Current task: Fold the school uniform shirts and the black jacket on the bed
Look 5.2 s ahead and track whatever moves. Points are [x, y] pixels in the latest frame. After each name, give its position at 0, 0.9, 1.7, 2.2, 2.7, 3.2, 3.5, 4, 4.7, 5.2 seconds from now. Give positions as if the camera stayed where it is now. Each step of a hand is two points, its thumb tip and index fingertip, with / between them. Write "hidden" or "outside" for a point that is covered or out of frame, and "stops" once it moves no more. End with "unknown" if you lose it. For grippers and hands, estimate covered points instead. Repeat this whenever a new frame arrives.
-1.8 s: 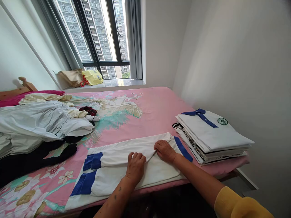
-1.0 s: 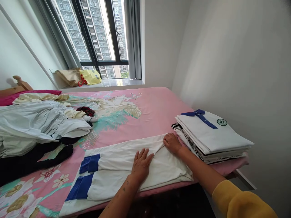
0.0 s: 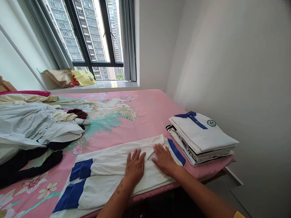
white long-sleeved polo shirt with blue collar: [123, 172] [133, 175] [133, 173] [125, 174] [126, 174] [128, 174] [126, 173] [131, 173] [132, 176] [123, 177]
left hand: [143, 160]/[146, 153] [121, 170]/[117, 157] [100, 173]/[95, 163] [98, 170]/[95, 161] [105, 165]/[105, 157] [94, 173]/[91, 163] [94, 173]/[90, 163] [94, 174]/[90, 164] [69, 182]/[73, 173] [63, 196]/[69, 180]
right hand: [153, 158]/[154, 147] [143, 163]/[143, 153] [143, 163]/[143, 154] [144, 159]/[144, 151] [150, 155]/[150, 148] [122, 175]/[125, 161] [126, 166]/[129, 154] [144, 154]/[149, 143] [111, 192]/[111, 175] [73, 198]/[75, 182]

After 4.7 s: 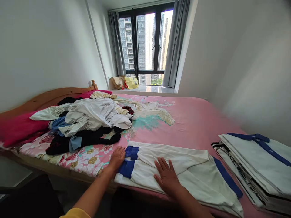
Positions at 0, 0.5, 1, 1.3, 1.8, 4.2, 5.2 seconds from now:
white long-sleeved polo shirt with blue collar: [173, 171] [167, 168] [169, 168] [169, 168] [167, 167] [186, 172] [185, 172]
left hand: [126, 154]/[127, 149] [122, 162]/[125, 153] [124, 161]/[127, 152] [125, 161]/[130, 150] [130, 155]/[135, 151] [156, 154]/[156, 149] [160, 162]/[160, 150]
right hand: [155, 175]/[154, 162] [132, 165]/[132, 155] [133, 162]/[133, 153] [133, 161]/[133, 153] [133, 162]/[133, 152] [156, 149]/[149, 150] [148, 150]/[151, 146]

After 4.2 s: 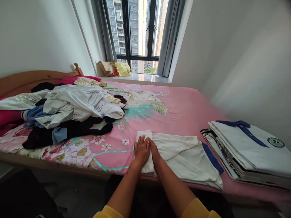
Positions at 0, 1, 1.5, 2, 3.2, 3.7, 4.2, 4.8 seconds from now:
white long-sleeved polo shirt with blue collar: [177, 157] [176, 158] [176, 155] [174, 156] [196, 155] [198, 154] [201, 152] [197, 154]
left hand: [149, 143]/[149, 138] [153, 150]/[153, 138] [151, 149]/[152, 138] [139, 146]/[141, 140] [204, 154]/[199, 145] [207, 153]/[200, 144] [204, 147]/[198, 142] [208, 156]/[201, 145]
right hand: [149, 138]/[143, 139] [141, 139]/[144, 135] [141, 135]/[145, 131] [146, 145]/[147, 140] unknown

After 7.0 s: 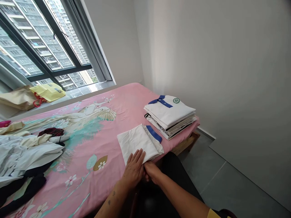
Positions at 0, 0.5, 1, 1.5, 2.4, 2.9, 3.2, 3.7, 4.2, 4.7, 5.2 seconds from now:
white long-sleeved polo shirt with blue collar: [140, 145] [139, 145] [138, 145] [138, 146] [139, 147] [138, 147] [121, 133] [124, 157] [126, 157] [125, 156] [123, 158]
left hand: [140, 164]/[146, 152] [145, 165]/[147, 154] [137, 157]/[138, 146] [135, 146]/[137, 139] [135, 159]/[128, 148] [130, 143]/[130, 140] [122, 135]/[128, 125] [124, 174]/[126, 163] [110, 168]/[105, 162] [106, 173]/[103, 180] [104, 176]/[106, 183]
right hand: [141, 159]/[140, 166] [151, 142]/[152, 142] [144, 136]/[146, 136] [138, 136]/[136, 131] [137, 144]/[138, 134] [141, 141]/[140, 135] [138, 127]/[131, 126] [149, 132]/[146, 131] [140, 146]/[142, 140] [143, 152]/[147, 155] [141, 155]/[144, 158]

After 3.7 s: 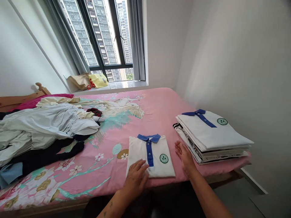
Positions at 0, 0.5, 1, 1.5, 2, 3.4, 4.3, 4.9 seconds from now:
left hand: [147, 175]/[150, 165] [133, 162]/[130, 154] [131, 165]/[126, 170] [130, 167]/[128, 174] [131, 171]/[131, 176] [140, 155]/[136, 144] [143, 165]/[140, 152] [149, 171]/[148, 159]
right hand: [180, 144]/[175, 140] [166, 153]/[169, 148] [168, 161]/[172, 167] [168, 164]/[169, 169] [168, 166]/[168, 170] [154, 134]/[152, 133] [164, 140]/[164, 141] [163, 172]/[159, 165]

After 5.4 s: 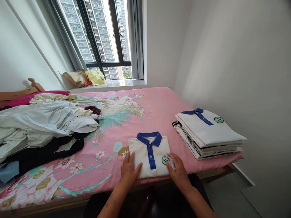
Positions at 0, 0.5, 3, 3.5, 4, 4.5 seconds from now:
white long-sleeved polo shirt with blue collar: [151, 156] [150, 156] [147, 139] stops
folded white polo shirt with blue collar: [210, 127] [210, 127] [210, 127] [207, 124] [206, 123] [206, 107]
left hand: [139, 164]/[135, 153] [135, 156]/[134, 156] unknown
right hand: [166, 164]/[166, 155] [166, 156]/[166, 156] [188, 150]/[184, 148] [238, 136]/[232, 129] [233, 135]/[227, 127] [230, 106]/[226, 106]

